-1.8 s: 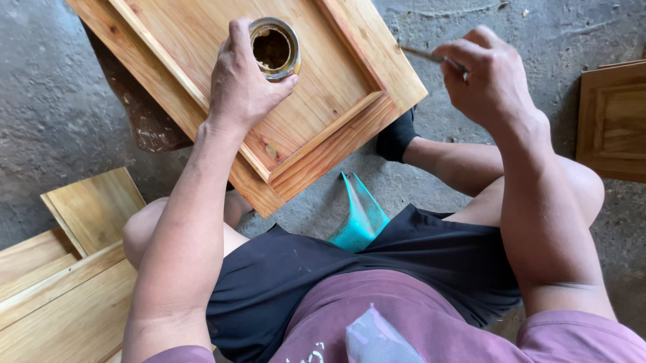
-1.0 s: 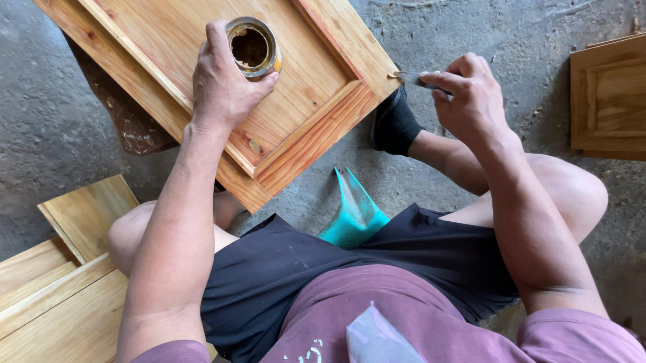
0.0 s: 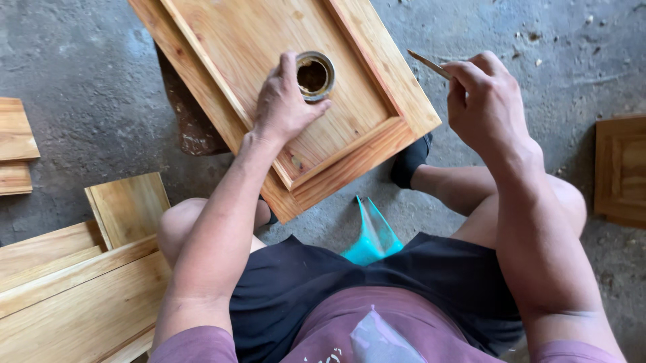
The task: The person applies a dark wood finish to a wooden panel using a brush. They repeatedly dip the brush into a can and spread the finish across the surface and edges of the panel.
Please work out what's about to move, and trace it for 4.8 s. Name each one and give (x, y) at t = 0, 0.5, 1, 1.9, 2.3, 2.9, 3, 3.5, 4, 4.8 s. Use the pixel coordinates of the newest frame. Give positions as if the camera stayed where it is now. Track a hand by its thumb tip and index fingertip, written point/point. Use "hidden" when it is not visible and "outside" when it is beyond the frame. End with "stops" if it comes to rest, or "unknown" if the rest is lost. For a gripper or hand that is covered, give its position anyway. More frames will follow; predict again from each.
small open metal can: (312, 77) (322, 85) (374, 41) (374, 41) (374, 41) hidden hidden hidden hidden hidden
thin metal applicator blade: (434, 67) (364, 41) (351, 58) (407, 61) (400, 56) (393, 51) (374, 59) (331, 116) (328, 123) (328, 123)
framed wooden door panel: (283, 66) (283, 66) (283, 66) (312, 53) (312, 52) (305, 47) (289, 57) (265, 107) stops
left hand: (328, 101)/(299, 58) (320, 117)/(299, 62) (233, 120)/(212, 125) (397, 160)/(391, 170) (168, 108)/(169, 52) (237, 148)/(221, 113) (257, 156)/(236, 120) (203, 116)/(198, 145) (232, 131)/(213, 118) (245, 132)/(230, 123)
right hand: (456, 79)/(447, 74) (392, 50)/(379, 44) (381, 62)/(367, 61) (432, 63)/(424, 64) (342, 161)/(347, 121) (409, 61)/(413, 44) (389, 73)/(393, 59) (347, 127)/(337, 120) (346, 135)/(334, 126) (338, 136)/(328, 128)

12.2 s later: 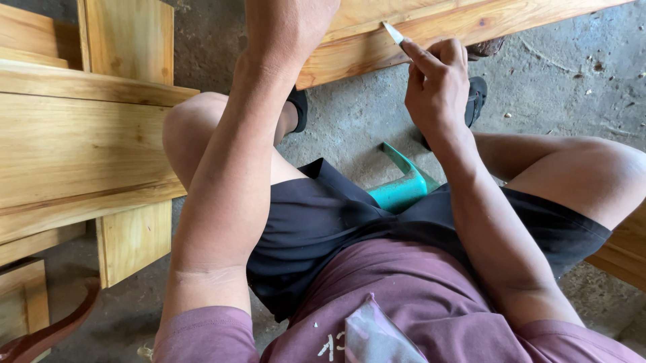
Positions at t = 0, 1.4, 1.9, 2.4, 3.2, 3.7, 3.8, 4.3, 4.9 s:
small open metal can: hidden hidden hidden outside (471, 16) outside outside outside outside
thin metal applicator blade: (400, 39) (618, 8) outside outside (486, 27) outside outside outside outside
right hand: (425, 61)/(415, 38) (639, 33)/(627, 29) outside outside (503, 41)/(498, 35) outside outside outside outside

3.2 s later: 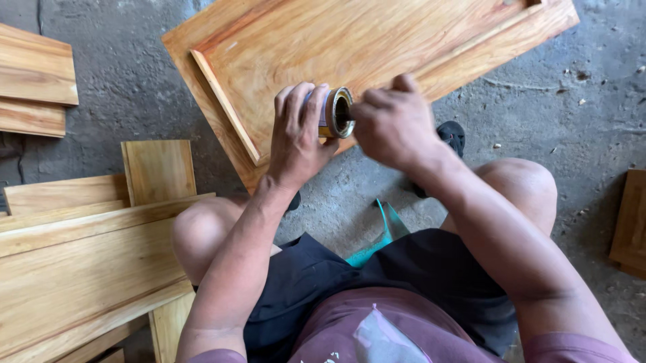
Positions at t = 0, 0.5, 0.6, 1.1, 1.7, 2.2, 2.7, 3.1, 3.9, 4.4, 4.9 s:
small open metal can: (333, 113) (328, 73) (332, 71) (332, 73) (333, 76) (334, 82) (341, 85) (339, 84) (316, 68) stops
thin metal applicator blade: (349, 115) (436, 44) (436, 35) (432, 26) (412, 36) (403, 50) (359, 84) (356, 82) (402, 14) (390, 22) (375, 24)
left hand: (332, 129)/(321, 82) (341, 91)/(308, 47) (344, 93)/(311, 49) (346, 95)/(315, 50) (345, 97)/(319, 55) (343, 99)/(320, 57) (345, 101)/(326, 58) (344, 100)/(320, 54) (335, 90)/(301, 53) stops
right hand: (366, 119)/(360, 118) (453, 47)/(440, 41) (448, 45)/(437, 38) (444, 42)/(434, 30) (432, 47)/(418, 34) (421, 52)/(407, 44) (381, 84)/(377, 79) (379, 76)/(378, 76) (416, 29)/(409, 12) (400, 33)/(392, 22) (399, 30)/(389, 18)

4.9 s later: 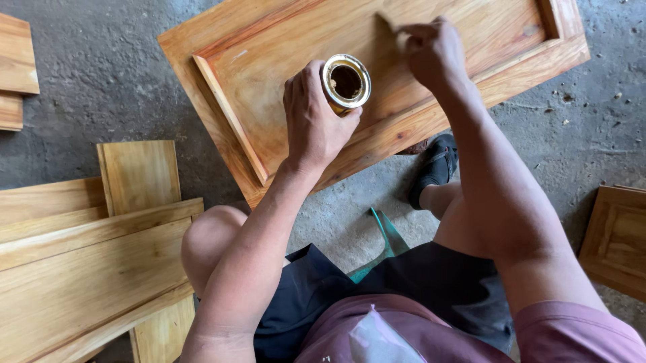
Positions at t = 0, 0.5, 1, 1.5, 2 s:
small open metal can: (343, 85) (347, 90) (351, 93) (348, 97) (343, 92)
thin metal applicator blade: (396, 28) (461, 4) (449, 16) (455, 6) (462, 2)
right hand: (421, 38)/(412, 24) (470, 18)/(466, 2) (472, 25)/(466, 11) (480, 23)/(473, 13) (484, 14)/(476, 4)

